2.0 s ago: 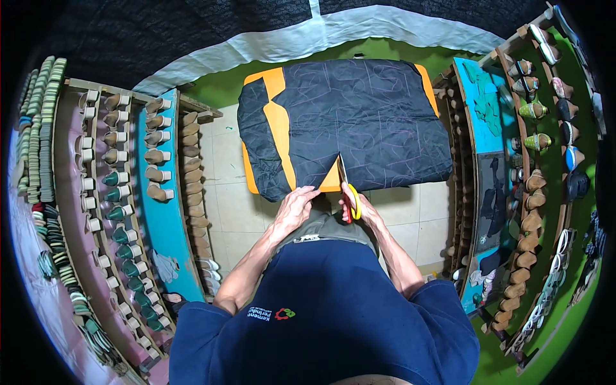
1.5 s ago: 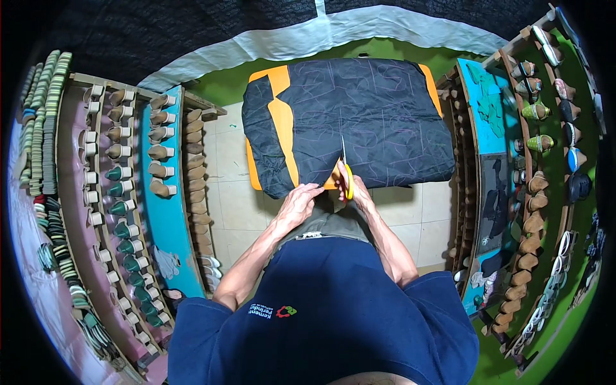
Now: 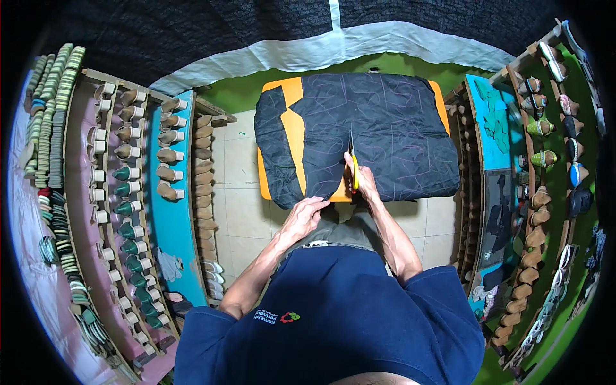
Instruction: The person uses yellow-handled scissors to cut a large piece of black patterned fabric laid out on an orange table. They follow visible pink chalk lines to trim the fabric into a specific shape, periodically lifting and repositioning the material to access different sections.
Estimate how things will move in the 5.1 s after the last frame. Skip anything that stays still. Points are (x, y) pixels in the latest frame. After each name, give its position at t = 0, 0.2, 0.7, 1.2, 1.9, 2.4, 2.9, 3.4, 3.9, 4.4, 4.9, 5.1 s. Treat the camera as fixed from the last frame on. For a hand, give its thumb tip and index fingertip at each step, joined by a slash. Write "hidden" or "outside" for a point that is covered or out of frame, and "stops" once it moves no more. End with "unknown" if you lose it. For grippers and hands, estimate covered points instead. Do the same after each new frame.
yellow and red handled scissors: (354, 165) (353, 154) (352, 149) (351, 167) (350, 151) (348, 143) (349, 135) (346, 123) (345, 116) (355, 135) (393, 171) (396, 187)
left hand: (318, 213)/(326, 203) (317, 214)/(325, 202) (314, 221)/(327, 208) (321, 186)/(319, 168) (333, 178)/(333, 156) (332, 177)/(330, 154) (331, 178)/(329, 155) (331, 177)/(329, 153) (329, 177)/(328, 152) (327, 186)/(326, 158) (335, 213)/(335, 195) (344, 199)/(340, 188)
right hand: (347, 156)/(351, 178) (348, 146)/(351, 170) (346, 141)/(352, 164) (348, 163)/(347, 184) (344, 146)/(343, 167) (341, 138)/(346, 160) (340, 130)/(346, 150) (339, 119)/(346, 141) (338, 108)/(345, 132) (351, 132)/(365, 142) (388, 178)/(407, 166) (390, 192)/(412, 180)

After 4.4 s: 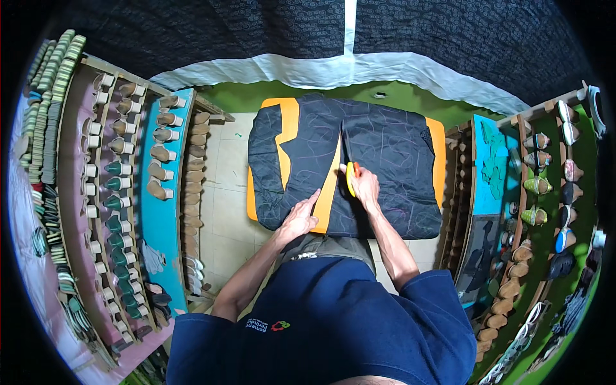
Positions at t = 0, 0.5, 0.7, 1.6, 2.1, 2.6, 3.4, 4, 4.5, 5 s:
yellow and red handled scissors: (349, 168) (381, 209) (381, 225) (356, 201) (355, 185) (361, 186) (357, 174) (351, 173) (345, 162) (342, 160)
left hand: (312, 218)/(316, 190) (316, 242)/(320, 222) (327, 231)/(326, 218) (328, 203)/(326, 188) (323, 200)/(324, 189) (319, 196)/(321, 187) (328, 174)/(313, 152) (307, 168)/(321, 153) (320, 160)/(323, 152) (318, 159)/(320, 150)
right hand: (345, 166)/(358, 176) (374, 215)/(396, 206) (374, 229)/(398, 221) (355, 195)/(349, 214) (359, 177)/(343, 194) (357, 180)/(359, 200) (354, 168)/(354, 188) (350, 161)/(341, 182) (342, 153)/(333, 174) (340, 150)/(335, 173)

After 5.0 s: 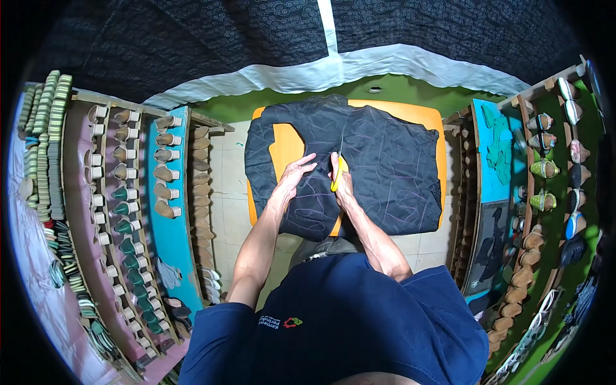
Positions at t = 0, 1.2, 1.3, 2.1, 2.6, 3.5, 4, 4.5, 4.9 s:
yellow and red handled scissors: (339, 164) (340, 146) (340, 144) (348, 129) (341, 120) (310, 177) (307, 170) (284, 151) (319, 125)
large black chalk-marked fabric: (372, 167) (372, 166) (371, 165) (379, 164) (389, 165) stops
narrow black fabric strip: (259, 168) (259, 168) (259, 168) (259, 168) (259, 168) (258, 170) (239, 214) (246, 191) (284, 183)
left hand: (314, 166)/(316, 155) (316, 168)/(316, 157) (316, 168)/(317, 157) (317, 171)/(317, 159) (320, 195)/(306, 173) (285, 202)/(269, 200) (242, 217)/(236, 208) (250, 211)/(238, 170) (287, 216)/(277, 194)
right hand: (335, 154)/(333, 177) (336, 134)/(333, 157) (338, 132)/(333, 156) (340, 120)/(342, 143) (326, 134)/(334, 127) (321, 181)/(316, 164) (310, 178)/(311, 162) (283, 140)/(278, 156) (300, 135)/(309, 129)

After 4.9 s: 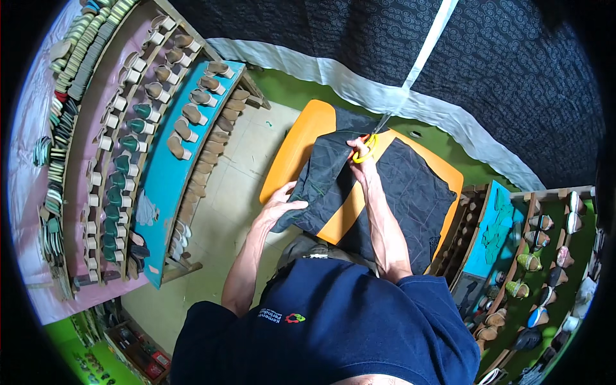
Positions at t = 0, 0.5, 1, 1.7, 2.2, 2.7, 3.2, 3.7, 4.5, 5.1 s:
yellow and red handled scissors: (369, 141) (380, 137) (329, 170) (407, 227) (417, 251) (431, 228) (465, 174) (405, 246) (438, 158) (460, 172)
large black chalk-marked fabric: (408, 204) (408, 204) (408, 204) (401, 208) (395, 209) (388, 203) (394, 203) (399, 200) (390, 199) (400, 198)
narrow black fabric strip: (320, 175) (337, 160) (325, 167) (314, 157) stops
left hand: (307, 206)/(303, 182) (312, 202)/(305, 194) (305, 206)/(287, 178) (318, 203)/(328, 185) (339, 236)/(350, 217) (363, 207)/(362, 183) (381, 137)/(379, 121) (357, 236)/(364, 218) unknown
right hand: (349, 142)/(358, 140) (366, 143)/(374, 143) (331, 179)/(337, 166) (402, 237)/(415, 231) (406, 258)/(420, 258) (425, 235)/(436, 232) (457, 181)/(468, 178) (405, 249)/(417, 243) (434, 166)/(444, 161) (456, 180)/(464, 177)

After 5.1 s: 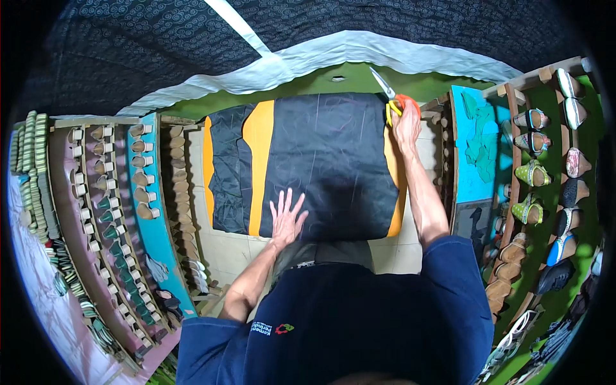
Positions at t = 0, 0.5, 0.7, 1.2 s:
yellow and red handled scissors: (394, 99) (358, 195) (362, 169) (372, 192)
left hand: (307, 213)/(303, 193) (305, 150)/(297, 129) (303, 181)/(299, 161) (300, 210)/(297, 193)
right hand: (393, 110)/(402, 103) (357, 203)/(371, 187) (360, 179)/(376, 160) (364, 202)/(385, 188)

